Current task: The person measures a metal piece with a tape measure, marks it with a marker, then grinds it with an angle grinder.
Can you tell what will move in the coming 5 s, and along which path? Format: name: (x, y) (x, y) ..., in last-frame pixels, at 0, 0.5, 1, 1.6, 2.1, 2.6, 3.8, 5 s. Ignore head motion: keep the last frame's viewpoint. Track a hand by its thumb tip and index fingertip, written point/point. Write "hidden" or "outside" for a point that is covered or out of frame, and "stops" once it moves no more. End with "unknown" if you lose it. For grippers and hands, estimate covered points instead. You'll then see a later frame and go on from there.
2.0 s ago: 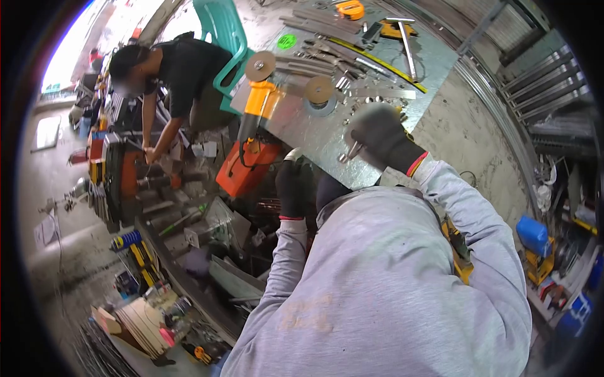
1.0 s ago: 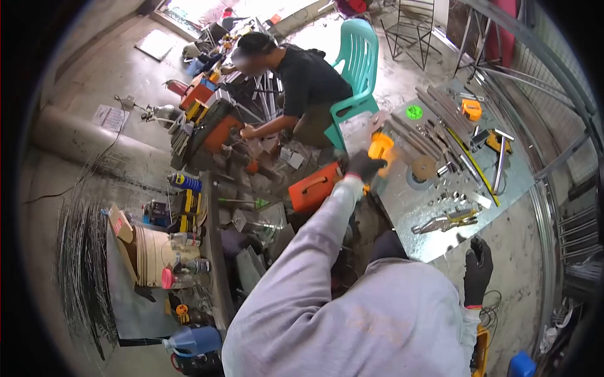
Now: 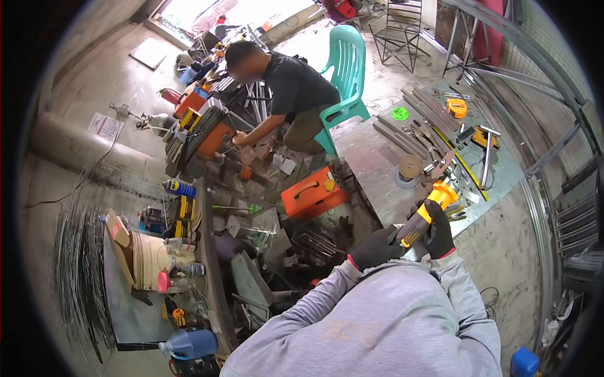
yellow angle grinder: (437, 201) (436, 209) (408, 214) (396, 241) (387, 238) (377, 249) (371, 267) (370, 272)
locking pliers with small metal piece: (455, 213) (455, 213) (455, 213) (455, 213) (455, 213) (433, 222) (427, 233) (425, 234)
left hand: (400, 251)/(404, 229) (416, 249)/(412, 212) (406, 241)/(396, 216) (391, 266)/(387, 238) (389, 262)/(384, 240) (386, 267)/(379, 255) (375, 285)/(366, 267) (369, 291)/(362, 267)
right hand: (431, 204)/(421, 203) (430, 214)/(423, 212) (401, 228)/(397, 225) (383, 260)/(384, 255) (424, 245)/(434, 230) (447, 224)/(447, 204) (436, 231)/(436, 226) (438, 232)/(435, 223)

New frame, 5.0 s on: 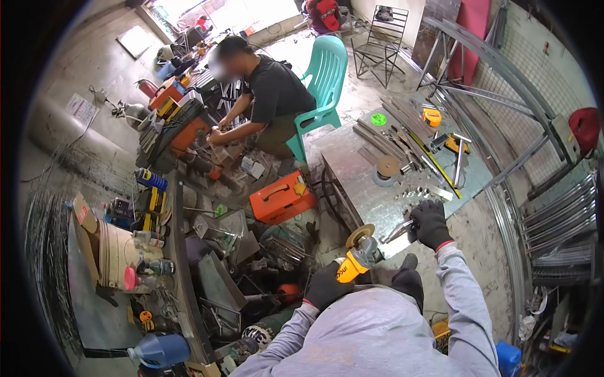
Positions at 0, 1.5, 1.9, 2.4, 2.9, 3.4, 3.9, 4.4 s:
yellow angle grinder: (353, 264) (359, 272) stops

